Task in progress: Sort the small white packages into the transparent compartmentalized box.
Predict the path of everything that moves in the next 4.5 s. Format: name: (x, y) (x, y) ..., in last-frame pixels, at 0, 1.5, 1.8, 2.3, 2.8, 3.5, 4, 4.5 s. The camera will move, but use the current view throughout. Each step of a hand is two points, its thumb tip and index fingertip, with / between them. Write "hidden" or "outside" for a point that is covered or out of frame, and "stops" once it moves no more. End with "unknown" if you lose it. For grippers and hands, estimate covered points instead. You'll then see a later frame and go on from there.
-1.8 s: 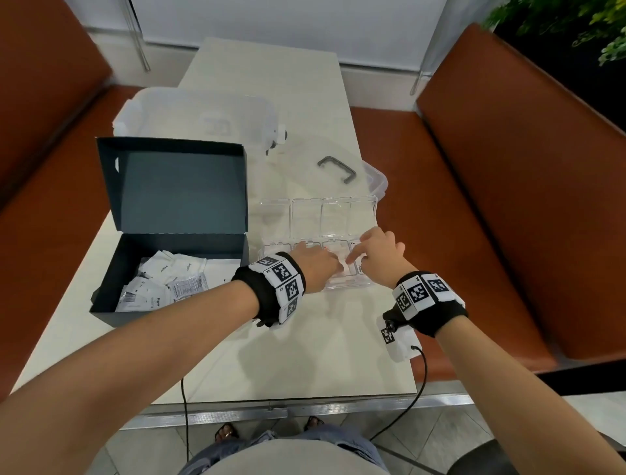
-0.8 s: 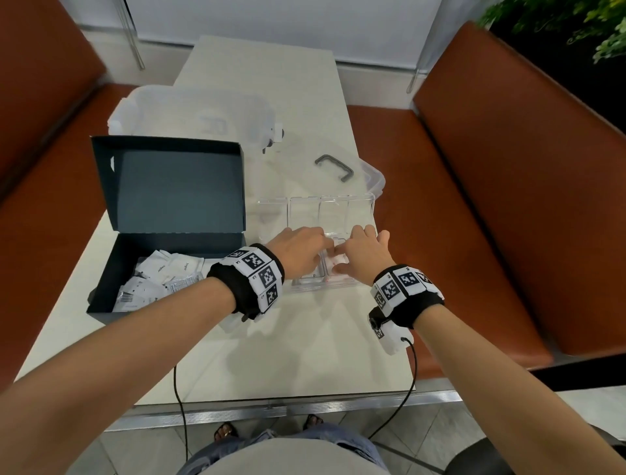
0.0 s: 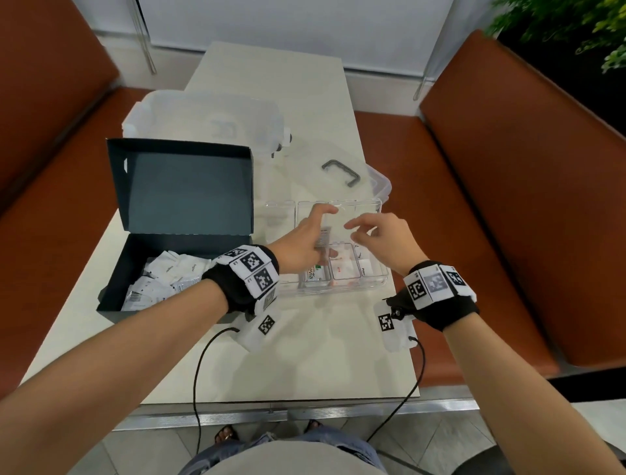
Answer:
bunch of small white packets: hidden hidden hidden hidden hidden hidden (148, 237) (178, 240)
small white packets: hidden hidden hidden hidden hidden hidden (204, 252) (201, 216)
left hand: (327, 252)/(338, 211) (320, 260)/(318, 249) (310, 264)/(314, 262) (293, 230)/(294, 224) (158, 303)/(169, 277) (155, 289)/(169, 284) (133, 240)/(152, 236) (183, 220)/(208, 220)
right hand: (353, 231)/(344, 227) (341, 279)/(332, 274) (343, 278)/(331, 276) (329, 227)/(317, 228) (216, 297)/(199, 283) (213, 296)/(216, 289) (200, 263)/(206, 253) (182, 238)/(186, 225)

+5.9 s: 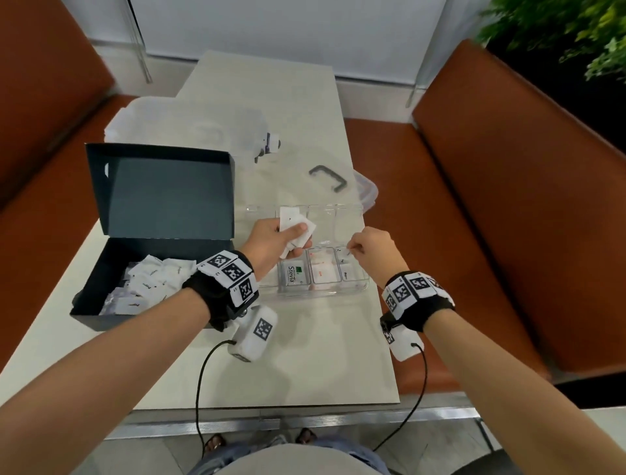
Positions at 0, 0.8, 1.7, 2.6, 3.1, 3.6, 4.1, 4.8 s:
bunch of small white packets: (294, 228) (296, 232) (298, 240) (297, 242) (304, 245) (306, 239) (302, 240) (303, 253)
left hand: (304, 225)/(303, 226) (307, 227)/(311, 231) (305, 221)/(317, 238) (304, 224)/(316, 241) (308, 226)/(320, 240) (309, 237)/(315, 240) (306, 242)/(307, 232) (299, 254)/(308, 233)
right hand: (356, 246)/(350, 250) (326, 222)/(327, 221) (357, 242)/(350, 245) (335, 235)/(338, 235) (318, 238)/(323, 236) (359, 246)/(356, 249) (352, 254)/(346, 252) (348, 220)/(345, 218)

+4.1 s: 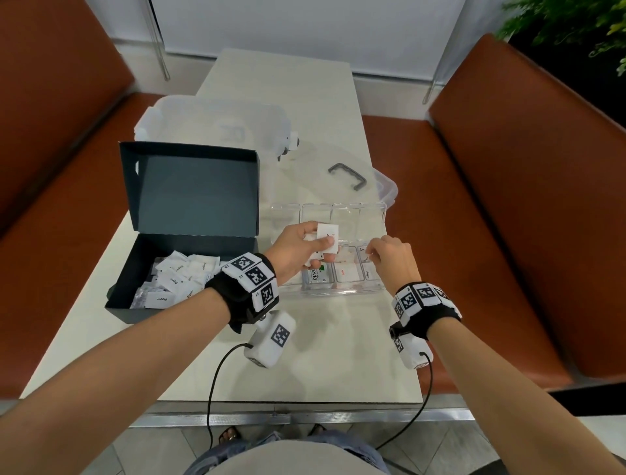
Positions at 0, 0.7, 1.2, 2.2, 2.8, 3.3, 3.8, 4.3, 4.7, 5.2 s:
bunch of small white packets: (327, 239) (327, 252) (324, 243) (337, 250) (326, 256) (320, 255) (327, 248) hidden hidden hidden
small white packet with black print: hidden (365, 233) (350, 238) (355, 235) (369, 259) (370, 268) hidden hidden hidden hidden
small white packet with red print: hidden hidden hidden hidden hidden hidden hidden (341, 238) (342, 256) (346, 260)
left hand: (332, 241)/(331, 230) (324, 253)/(332, 232) (336, 268)/(336, 227) (352, 240)/(352, 247) (345, 240)/(342, 247) (339, 237)/(336, 244) (334, 229)/(339, 233) (336, 244)/(334, 241) (324, 247)/(332, 247) (321, 281)/(350, 275)
right hand: (375, 253)/(368, 251) (373, 219)/(371, 217) (353, 228)/(347, 221) (358, 233)/(359, 228) (371, 240)/(368, 243) (372, 251)/(371, 252) (334, 232)/(344, 225) (343, 235)/(345, 228) (354, 248)/(349, 248) (354, 249)/(349, 250)

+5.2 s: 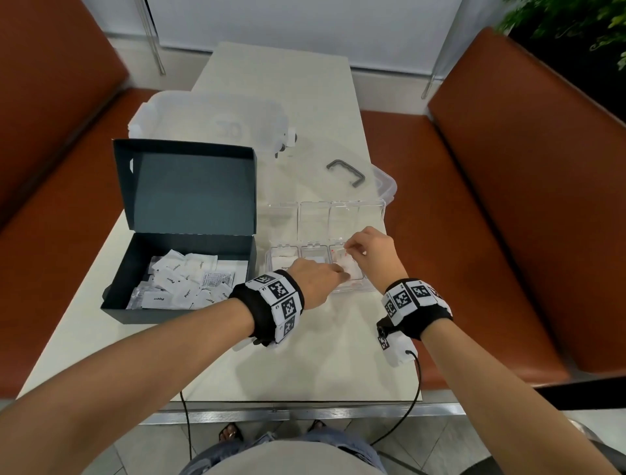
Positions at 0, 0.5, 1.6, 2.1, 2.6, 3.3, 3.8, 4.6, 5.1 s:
small white packet with black print: hidden hidden hidden (338, 239) (377, 236) hidden hidden hidden hidden
left hand: (320, 279)/(349, 273) (319, 278)/(351, 273) (338, 206)/(353, 194) (333, 228)/(340, 222) (367, 250)/(365, 247) (387, 298)/(366, 279) (390, 291)/(379, 274) (237, 233)/(240, 229) (180, 298)/(183, 279)
right hand: (353, 247)/(348, 248) (350, 250)/(347, 252) (333, 237)/(324, 237) (345, 236)/(345, 236) (387, 228)/(385, 225) (376, 253)/(368, 254) (373, 255)/(369, 255) (266, 225)/(262, 221) (223, 299)/(209, 273)

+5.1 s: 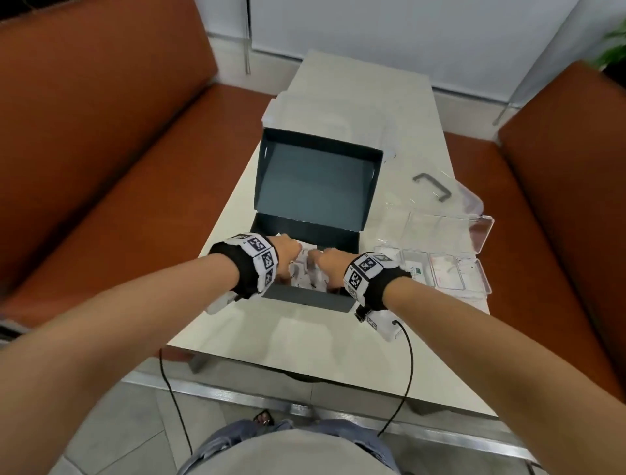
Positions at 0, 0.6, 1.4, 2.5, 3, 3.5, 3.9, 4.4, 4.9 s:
bunch of small white packets: hidden hidden (285, 219) (381, 217) (411, 220) (428, 224) (446, 237) (467, 251) (450, 248)
small white packet with black print: hidden hidden (330, 231) (426, 226) (445, 219) (492, 260) (490, 259) (482, 270) (468, 277)
left hand: (291, 278)/(291, 262) (291, 280)/(292, 260) (277, 234)/(287, 221) (398, 212)/(407, 218) (433, 235)/(431, 236) (444, 241)/(447, 243) (472, 299)/(474, 285) (478, 253)/(464, 262) (459, 251)/(454, 260)
right hand: (326, 286)/(312, 261) (323, 288)/(316, 262) (320, 245)/(336, 238) (434, 227)/(429, 219) (453, 226)/(455, 224) (499, 263)/(493, 262) (491, 266)/(493, 263) (490, 273)/(490, 264) (480, 276)/(475, 269)

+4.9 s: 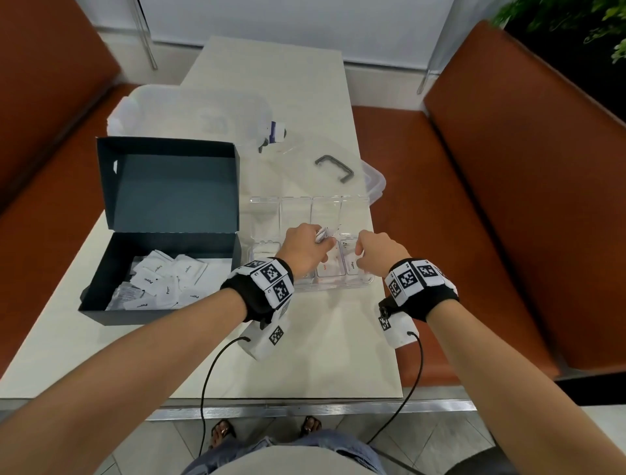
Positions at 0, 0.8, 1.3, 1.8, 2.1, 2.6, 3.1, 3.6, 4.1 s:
bunch of small white packets: (322, 235) (325, 246) (293, 234) (253, 244) (248, 246) (254, 245) (270, 238) (290, 237) (299, 240)
white Stevia packet: hidden hidden (311, 228) (291, 261) (291, 267) stops
left hand: (330, 236)/(327, 247) (331, 216)/(346, 229) (293, 218)/(304, 212) (259, 224)/(269, 224) (255, 226)/(264, 227) (261, 222)/(269, 227) (265, 202)/(293, 220) (292, 255)/(313, 234) (309, 238)/(320, 231)
right hand: (362, 258)/(359, 250) (324, 230)/(331, 218) (320, 222)/(315, 216) (309, 246)/(299, 244) (302, 248)/(302, 246) (302, 252)/(301, 250) (301, 216)/(297, 211) (324, 223)/(322, 219) (313, 229)/(316, 217)

